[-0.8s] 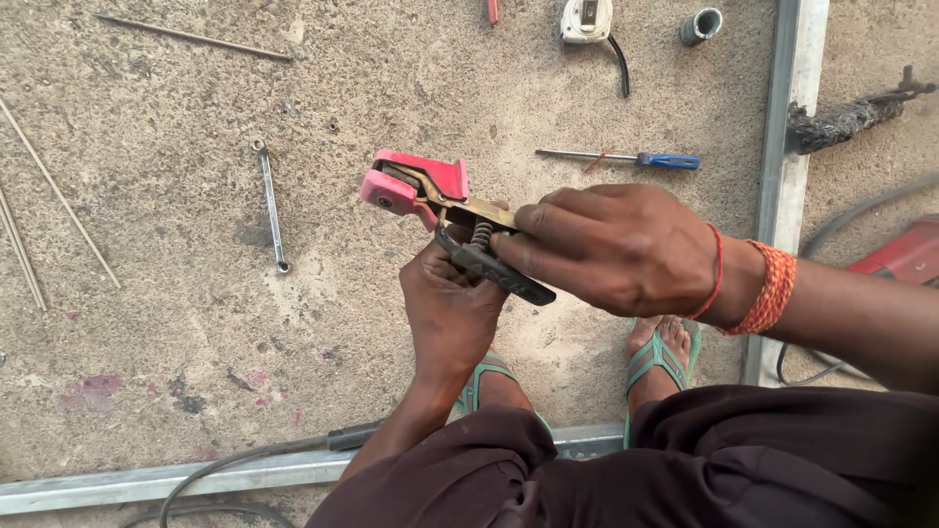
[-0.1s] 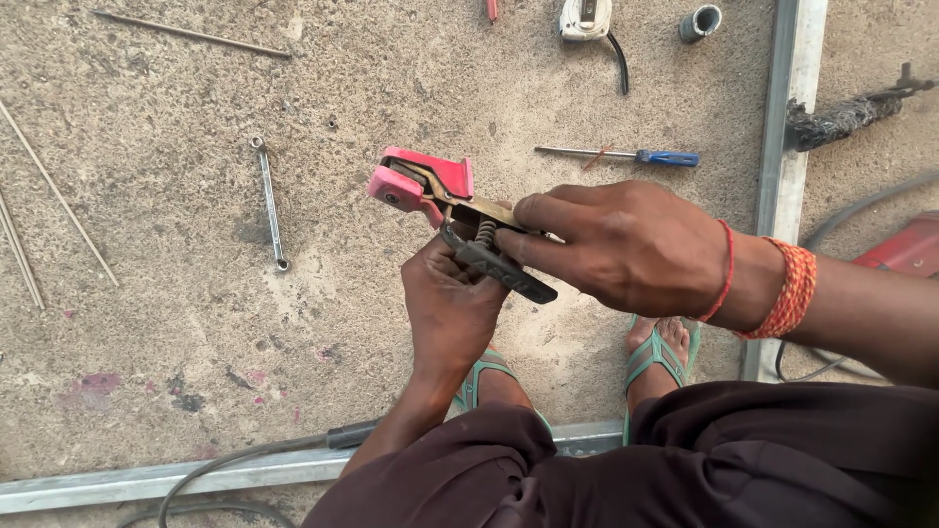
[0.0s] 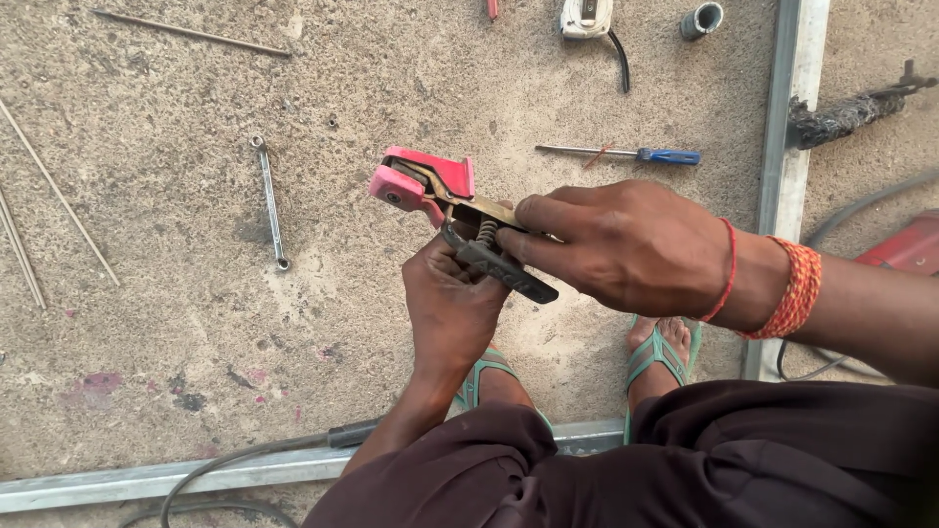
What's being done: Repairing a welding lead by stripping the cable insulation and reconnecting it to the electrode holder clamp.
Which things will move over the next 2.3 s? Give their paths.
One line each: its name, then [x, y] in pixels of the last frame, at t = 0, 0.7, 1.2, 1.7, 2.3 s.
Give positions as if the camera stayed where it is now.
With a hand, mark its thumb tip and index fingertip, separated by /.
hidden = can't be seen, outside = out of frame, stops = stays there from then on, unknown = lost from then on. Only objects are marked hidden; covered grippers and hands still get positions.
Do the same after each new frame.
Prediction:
left hand: [516, 252]/[510, 227] [522, 252]/[514, 235] [526, 257]/[515, 250] [519, 254]/[509, 247] [519, 257]/[506, 255]
right hand: [554, 262]/[512, 234] [548, 249]/[511, 233] [538, 261]/[531, 246] [530, 248]/[521, 237] [544, 266]/[533, 244]

